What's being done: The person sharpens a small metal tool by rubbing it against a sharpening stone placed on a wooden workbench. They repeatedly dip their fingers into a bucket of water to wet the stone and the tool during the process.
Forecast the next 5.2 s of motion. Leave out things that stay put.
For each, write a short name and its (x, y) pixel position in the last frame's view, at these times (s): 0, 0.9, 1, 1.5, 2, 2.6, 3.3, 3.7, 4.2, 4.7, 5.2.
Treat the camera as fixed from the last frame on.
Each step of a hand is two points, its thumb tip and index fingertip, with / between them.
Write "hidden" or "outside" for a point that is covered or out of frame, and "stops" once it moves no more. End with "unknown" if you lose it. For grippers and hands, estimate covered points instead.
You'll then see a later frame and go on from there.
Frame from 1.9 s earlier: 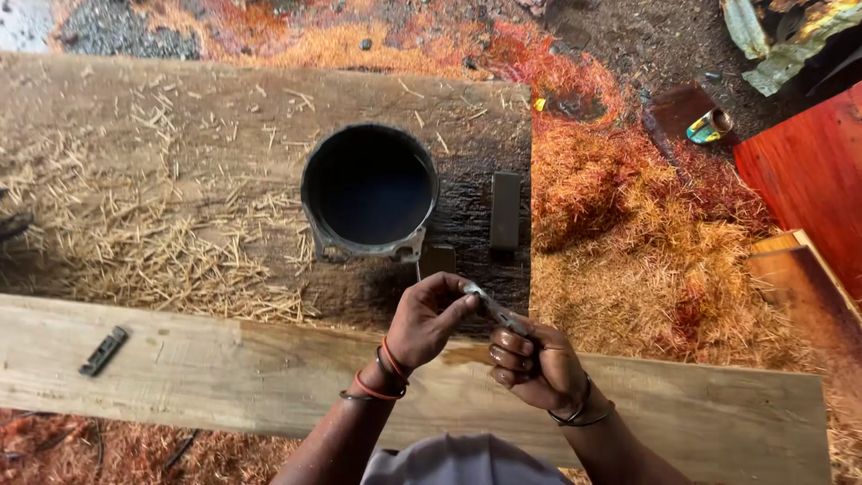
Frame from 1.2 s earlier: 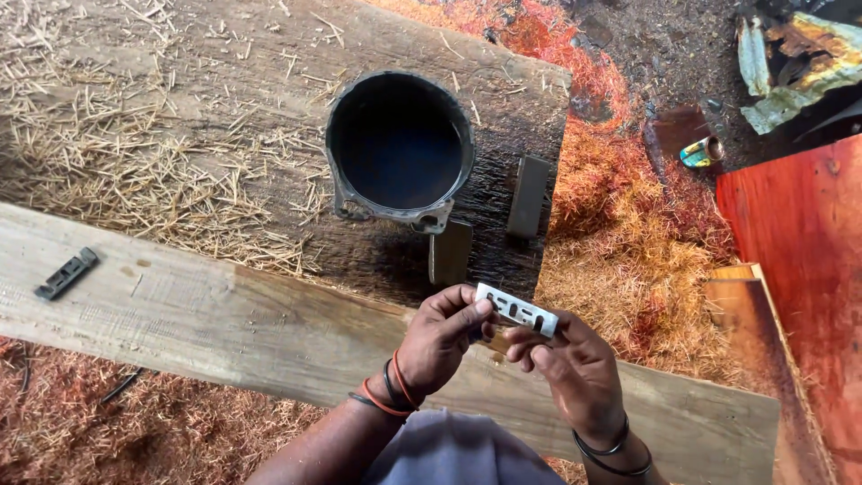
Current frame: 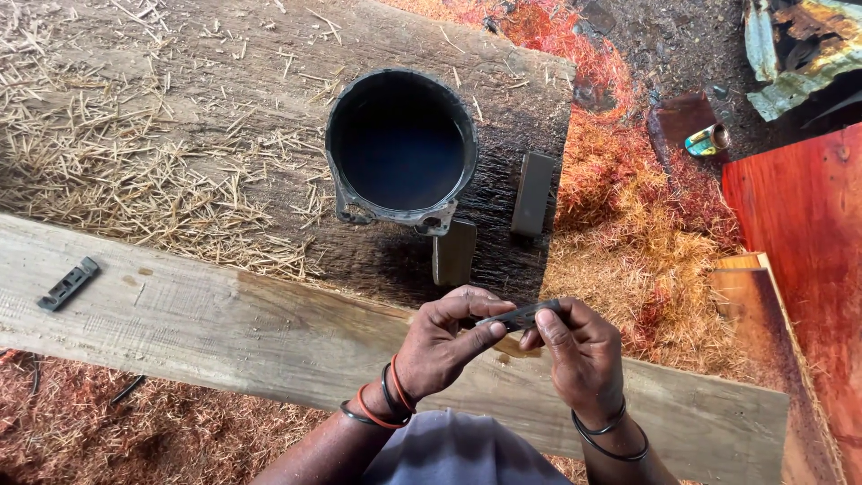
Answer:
slotted metal planer blade: (519, 317) (487, 275) (481, 269) (429, 222) (406, 163) (535, 208) (540, 189) (538, 200) stops
left hand: (500, 331)/(510, 312) (476, 296)/(468, 263) (473, 289)/(460, 261) (421, 240)/(400, 223) (385, 273)/(382, 255) (403, 281)/(401, 266) (404, 280)/(402, 266) (406, 282)/(404, 268) stops
right hand: (544, 318)/(531, 323) (464, 325)/(495, 280) (462, 310)/(485, 271) (405, 252)/(432, 200) (404, 179)/(417, 147) (518, 225)/(540, 210) (524, 201)/(545, 191) (523, 216)/(541, 201) (515, 209)/(556, 190) (518, 212)/(554, 188) (513, 208)/(545, 202)

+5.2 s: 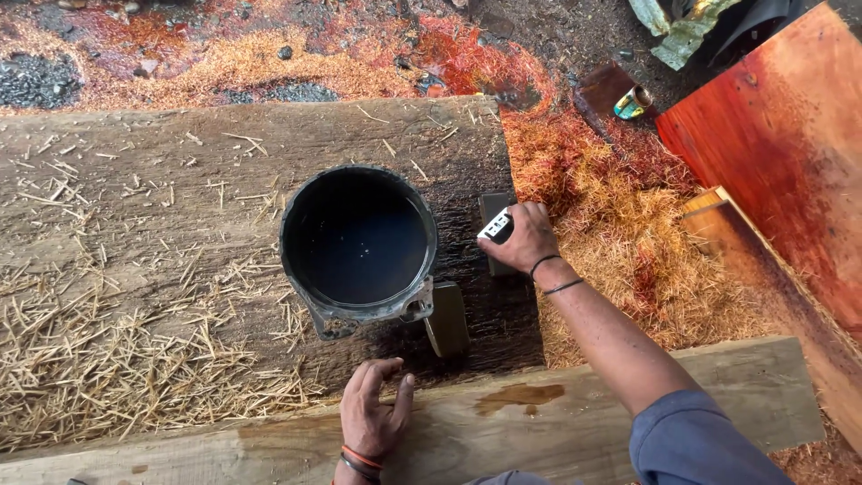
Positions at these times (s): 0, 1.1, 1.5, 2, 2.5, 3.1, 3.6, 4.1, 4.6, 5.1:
slotted metal planer blade: (496, 225) (495, 262) (493, 266) (490, 267) (486, 235) (492, 271) (490, 261) (498, 229) (505, 223) (509, 247)
right hand: (479, 239)/(508, 221) (485, 283)/(508, 254) (483, 285)/(503, 258) (479, 285)/(502, 261) (473, 249)/(500, 229) (482, 287)/(501, 262) (479, 274)/(502, 253) (485, 239)/(512, 218) (492, 232)/(520, 214) (496, 261)/(524, 238)

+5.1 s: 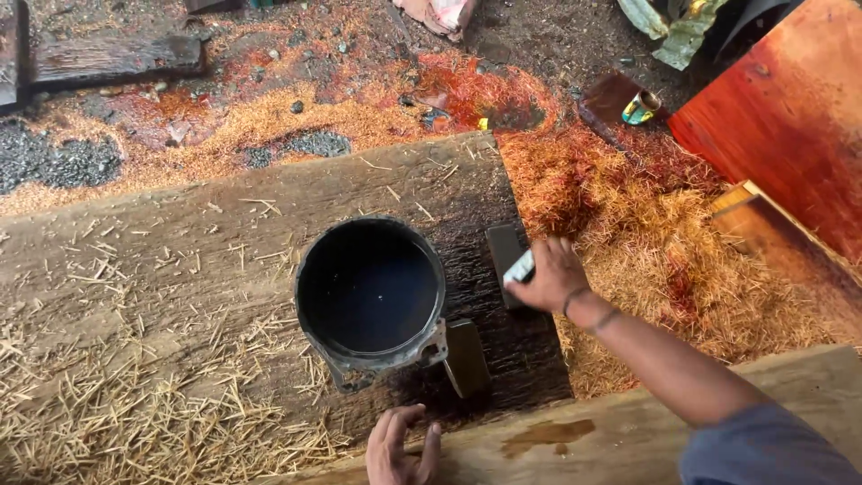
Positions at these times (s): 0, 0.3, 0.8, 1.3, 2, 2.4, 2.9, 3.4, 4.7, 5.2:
slotted metal planer blade: (520, 268) (519, 239) (513, 259) (508, 297) (494, 278) (495, 273) (508, 295) (515, 284) (537, 443) (535, 484)
left hand: (434, 426)/(423, 412) (437, 423)/(425, 411) (435, 423)/(422, 409) (435, 422)/(424, 408) (435, 423)/(424, 411) (434, 423)/(423, 411) (437, 421)/(425, 409) (437, 421)/(425, 408) outside/(487, 432) outside
right hand: (508, 284)/(534, 257) (505, 247)/(537, 232) (502, 272)/(529, 246) (498, 313)/(520, 286) (483, 290)/(507, 269) (484, 289)/(507, 265) (499, 311)/(519, 282) (507, 297)/(528, 275) (597, 426)/(497, 437) (599, 458)/(505, 465)

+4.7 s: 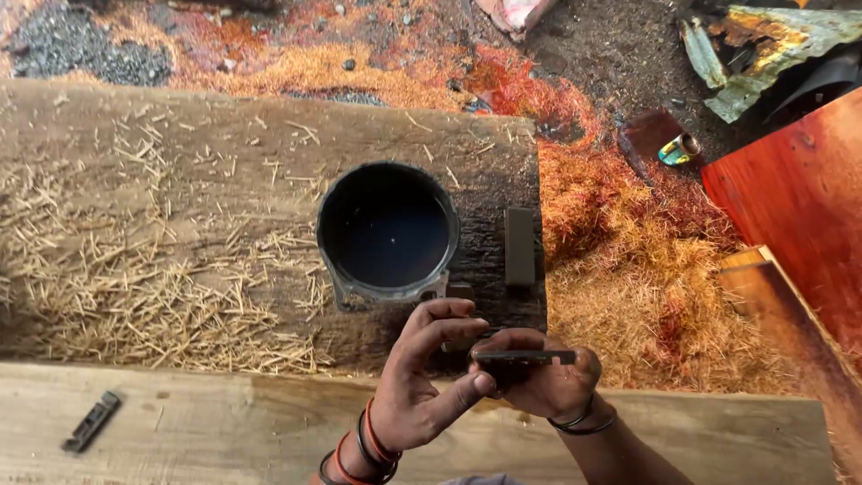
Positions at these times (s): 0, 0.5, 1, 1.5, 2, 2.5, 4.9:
slotted metal planer blade: (524, 357) (516, 380) (514, 378) (518, 281) (387, 235) (399, 244) (406, 287)
left hand: (487, 380)/(486, 329) (483, 399)/(493, 375) (482, 397)/(490, 378) (417, 271)/(410, 239) (371, 280)/(363, 259) (373, 276)/(358, 252) unknown
right hand: (581, 352)/(490, 346) (576, 373)/(491, 369) (572, 368)/(494, 375) (551, 293)/(499, 268) (382, 255)/(398, 220) (394, 269)/(401, 218) (422, 294)/(414, 284)

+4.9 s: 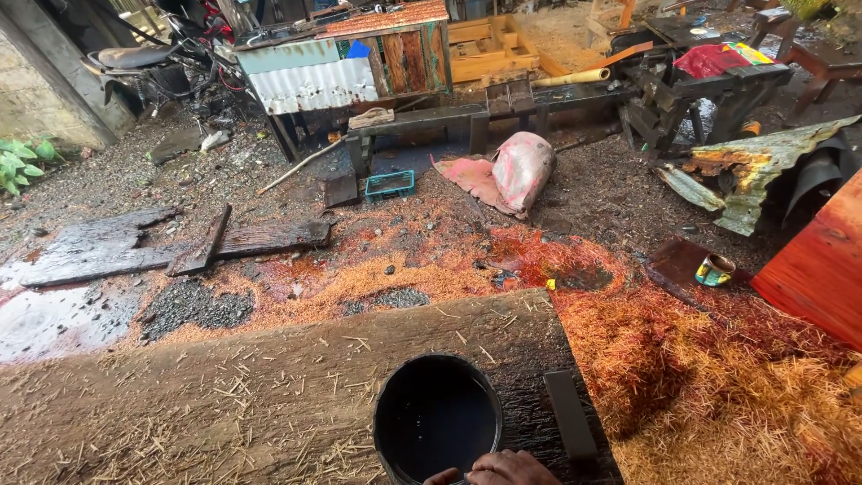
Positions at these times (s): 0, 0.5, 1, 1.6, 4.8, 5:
slotted metal planer blade: (461, 481) (460, 483) (530, 483) outside outside outside
right hand: outside/(468, 477) outside/(473, 480) outside/(531, 465) outside/(581, 476) outside outside

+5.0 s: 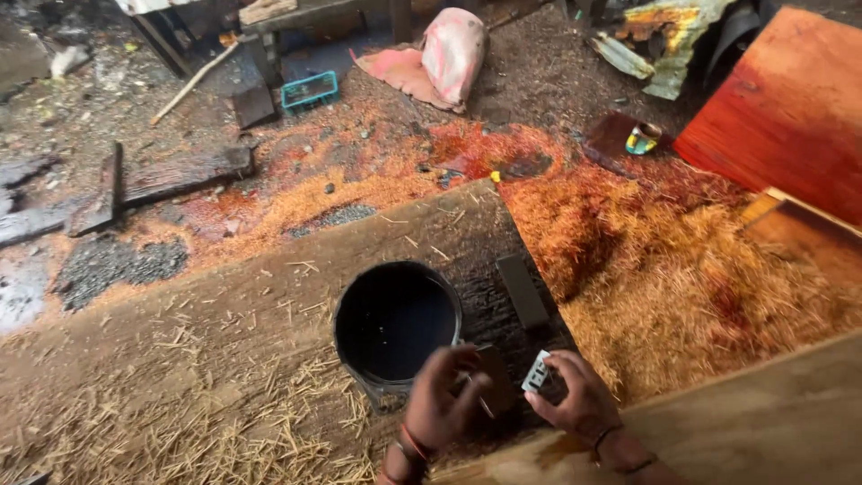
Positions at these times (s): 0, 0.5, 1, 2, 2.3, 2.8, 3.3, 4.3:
slotted metal planer blade: (537, 372) (489, 351) (394, 339) (507, 304) (511, 314) (504, 324) (509, 327) (488, 293)
left hand: (488, 382)/(477, 349) (410, 461)/(397, 437) (428, 455)/(417, 443) (439, 449)/(427, 443) (439, 448)/(429, 444) (443, 449)/(430, 442) stops
right hand: (532, 395)/(545, 361) (479, 370)/(489, 342) (392, 351)/(394, 320) (504, 322)/(511, 299) (507, 335)/(514, 314) (499, 342)/(504, 315) (503, 347)/(518, 327) (482, 309)/(493, 294)

